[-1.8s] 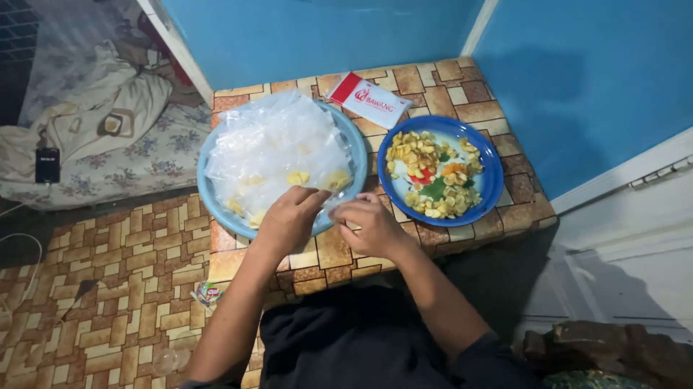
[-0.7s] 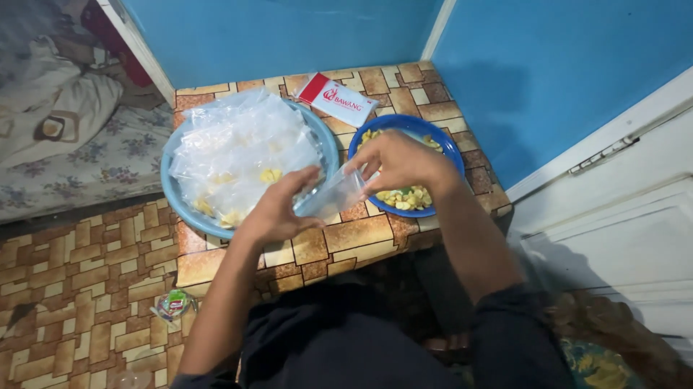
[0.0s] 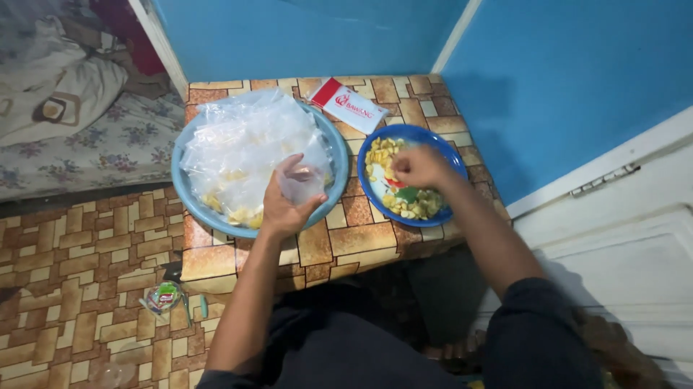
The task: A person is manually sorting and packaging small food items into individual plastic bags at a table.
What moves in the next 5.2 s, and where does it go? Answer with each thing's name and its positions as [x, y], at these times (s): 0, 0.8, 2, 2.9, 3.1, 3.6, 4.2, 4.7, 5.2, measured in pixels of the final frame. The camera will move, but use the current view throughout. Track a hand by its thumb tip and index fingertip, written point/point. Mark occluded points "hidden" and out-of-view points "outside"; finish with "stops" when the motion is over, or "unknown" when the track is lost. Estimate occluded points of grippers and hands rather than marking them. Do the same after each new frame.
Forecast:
yellow chip piece: hidden hidden hidden hidden hidden hidden hidden [370, 143] [301, 196]
left hand: [330, 197]/[298, 152] [322, 209]/[301, 166] [326, 208]/[307, 165] [328, 209]/[319, 170] [320, 205]/[310, 165] [316, 208]/[305, 170] [315, 211]/[306, 172] stops
right hand: [396, 183]/[397, 176] [394, 181]/[391, 177] [325, 169]/[314, 166] [320, 172]/[303, 164] [374, 150]/[361, 144] [403, 193]/[397, 192] [400, 185]/[399, 185] [374, 152]/[372, 142] [303, 183]/[303, 180]

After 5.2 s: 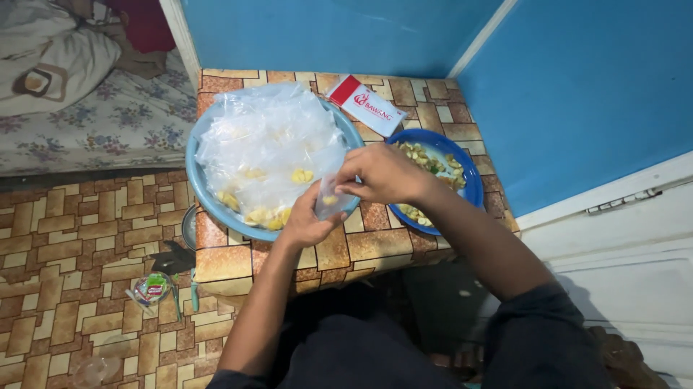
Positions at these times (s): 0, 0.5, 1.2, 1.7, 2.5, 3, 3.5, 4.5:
left hand: [348, 216]/[340, 178] [346, 215]/[338, 174] [336, 211]/[326, 174] [338, 211]/[328, 174] [340, 211]/[333, 172] [340, 212]/[334, 173] [343, 213]/[337, 174] [342, 208]/[341, 176]
right hand: [341, 190]/[341, 186] [407, 172]/[400, 166] [389, 164]/[379, 164] [393, 168]/[388, 158] [386, 175]/[389, 170] [386, 180]/[388, 174] [394, 157]/[394, 152] [348, 168]/[327, 164]

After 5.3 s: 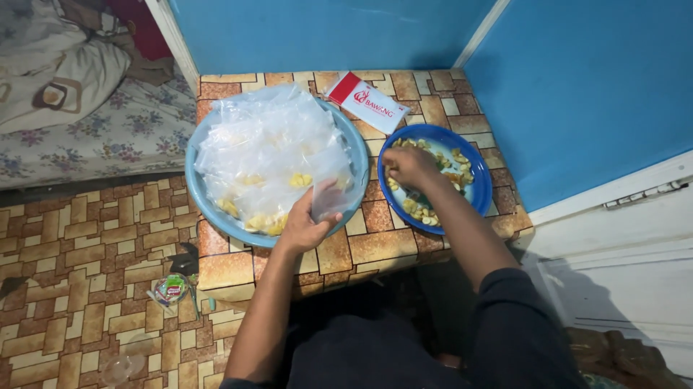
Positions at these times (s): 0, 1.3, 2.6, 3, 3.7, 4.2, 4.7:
small clear plastic bag: [330, 199] [323, 198] [332, 199] [321, 188] [317, 195] [323, 217] [326, 205]
left hand: [341, 217]/[335, 181] [339, 217]/[330, 180] [312, 211]/[293, 170] [315, 206]/[310, 186] [308, 211]/[313, 193] [325, 225]/[331, 226] [310, 220]/[324, 215]
right hand: [390, 174]/[385, 166] [389, 148]/[386, 137] [325, 181]/[307, 178] [340, 167]/[328, 145] [335, 166]/[327, 165] [322, 218]/[302, 209] [350, 226]/[330, 165]

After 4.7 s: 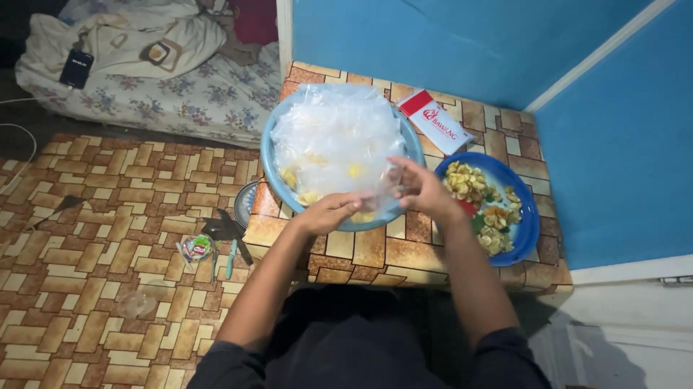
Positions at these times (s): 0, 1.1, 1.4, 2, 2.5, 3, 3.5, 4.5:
small clear plastic bag: [379, 194] [372, 203] [368, 203] [366, 201] [362, 185] [371, 189] [378, 189] [379, 182]
left hand: [360, 204]/[373, 204] [367, 194]/[372, 207] [366, 184]/[369, 182] [340, 192]/[355, 189] [338, 171]/[331, 156] [359, 176]/[364, 174] [362, 189]/[364, 182] [364, 165]/[359, 157]
right hand: [398, 218]/[392, 159] [381, 190]/[382, 187] [381, 193]/[377, 188] [403, 195]/[384, 192] [383, 184]/[400, 158] [388, 193]/[394, 173] [389, 179]/[400, 157] [405, 176]/[417, 164]

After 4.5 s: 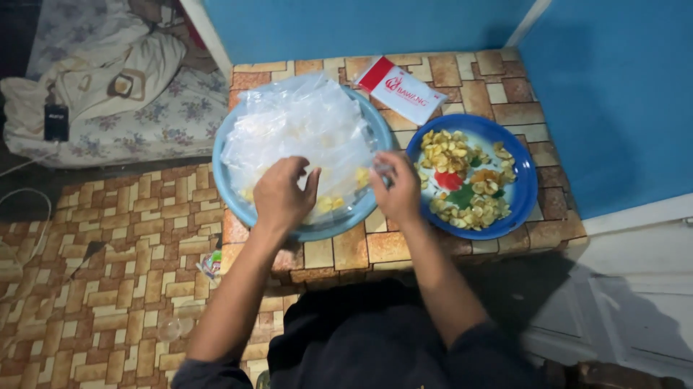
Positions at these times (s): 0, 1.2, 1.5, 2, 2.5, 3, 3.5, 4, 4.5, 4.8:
small clear plastic bag: hidden hidden hidden [410, 86] [359, 196] [334, 210] [354, 220] [353, 210] [350, 219] [353, 231]
left hand: [316, 171]/[308, 165] [408, 119]/[420, 98] [420, 78]/[426, 78] [390, 70]/[382, 46] [324, 183]/[328, 164] [304, 199]/[300, 209] [355, 235]/[351, 217] [337, 219]/[337, 212] [329, 222]/[337, 216] [352, 252]/[346, 216]
right hand: [369, 169]/[378, 152] [403, 226]/[403, 235] [399, 229]/[400, 238] [384, 228]/[390, 223] [384, 191]/[383, 190] [364, 191]/[363, 219] [353, 209]/[371, 224] [380, 223]/[383, 208] [355, 232]/[363, 231] [364, 238]/[375, 239]

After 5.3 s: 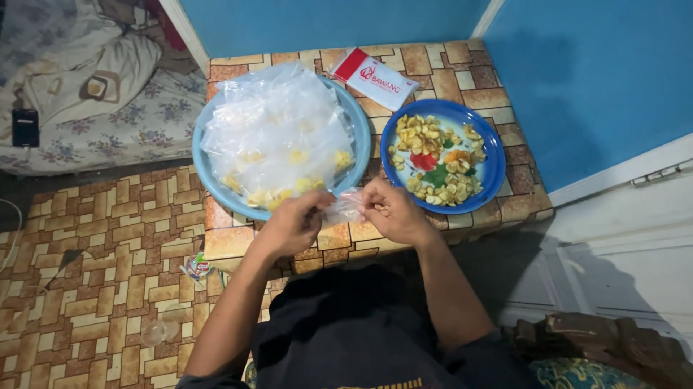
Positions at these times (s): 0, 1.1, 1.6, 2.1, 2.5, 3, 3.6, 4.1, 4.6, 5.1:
small clear plastic bag: [343, 207] [334, 194] stops
left hand: [320, 216]/[332, 202] [341, 208]/[337, 174] [336, 206]/[335, 168] stops
right hand: [360, 209]/[361, 208] [452, 177]/[447, 166] [447, 200]/[443, 194] [450, 195]/[445, 192] [450, 191]/[442, 191] [444, 194]/[439, 192] [443, 194]/[437, 193] [460, 183]/[455, 177] [454, 183]/[453, 177] [461, 175]/[459, 169]

